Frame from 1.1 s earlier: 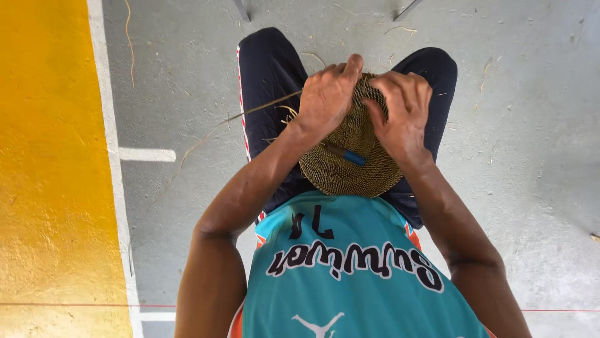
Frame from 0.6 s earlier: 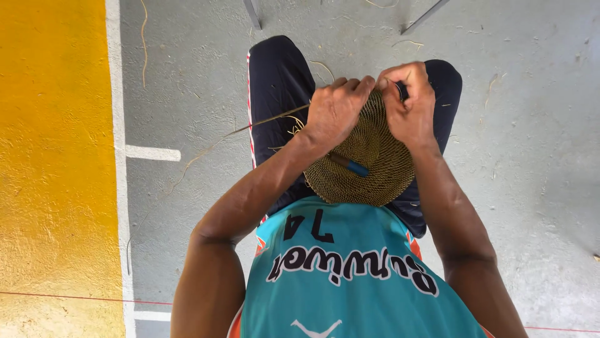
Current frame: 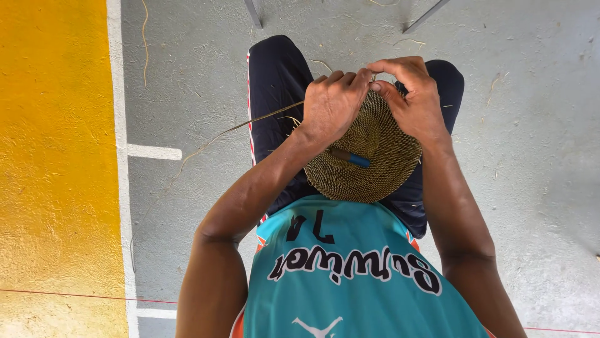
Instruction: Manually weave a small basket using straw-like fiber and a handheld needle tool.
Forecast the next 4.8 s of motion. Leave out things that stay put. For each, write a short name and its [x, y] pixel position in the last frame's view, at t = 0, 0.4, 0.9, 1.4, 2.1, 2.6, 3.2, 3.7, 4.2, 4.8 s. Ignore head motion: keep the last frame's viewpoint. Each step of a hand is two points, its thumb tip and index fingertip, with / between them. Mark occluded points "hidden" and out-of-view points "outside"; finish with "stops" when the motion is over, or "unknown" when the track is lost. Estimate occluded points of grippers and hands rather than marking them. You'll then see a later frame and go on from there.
long straw fiber strand: [223, 133] [221, 136] [220, 137] [220, 137] [221, 139] [223, 134] [224, 131] [221, 122] [216, 97] [213, 87]
left hand: [366, 85]/[360, 75] [356, 87]/[355, 76] [352, 89]/[358, 69] [354, 92]/[361, 69] [354, 95]/[360, 74] [352, 93]/[368, 58] [346, 87]/[357, 69] [350, 79]/[354, 73] [364, 72]/[369, 63] [383, 85]/[375, 75]
right hand: [370, 85]/[372, 68] [371, 81]/[374, 70] [371, 81]/[371, 74] [376, 75]/[376, 74] [370, 81]/[374, 79] [371, 93]/[375, 90] [367, 95]/[376, 88] [357, 90]/[362, 88] [383, 67]/[386, 67] [392, 87]/[392, 80]

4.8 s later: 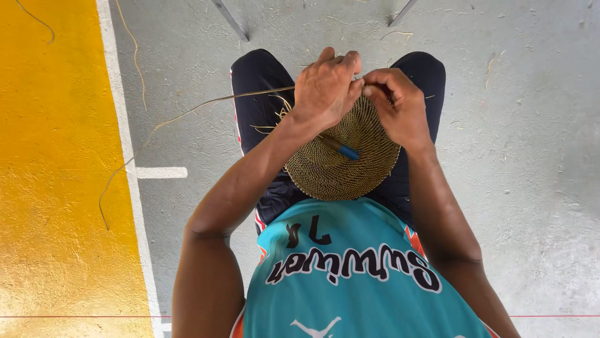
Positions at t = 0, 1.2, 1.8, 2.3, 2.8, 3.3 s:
blue-handled needle tool: [337, 146] [337, 146] [364, 123] stops
long straw fiber strand: [199, 105] [211, 99] [214, 96] [208, 98] stops
left hand: [360, 84]/[351, 75] [359, 83]/[356, 82] [362, 82]/[364, 79] [361, 82]/[361, 79] stops
right hand: [369, 84]/[368, 78] [354, 129]/[359, 117] [356, 123]/[356, 118] [358, 117]/[350, 107] stops

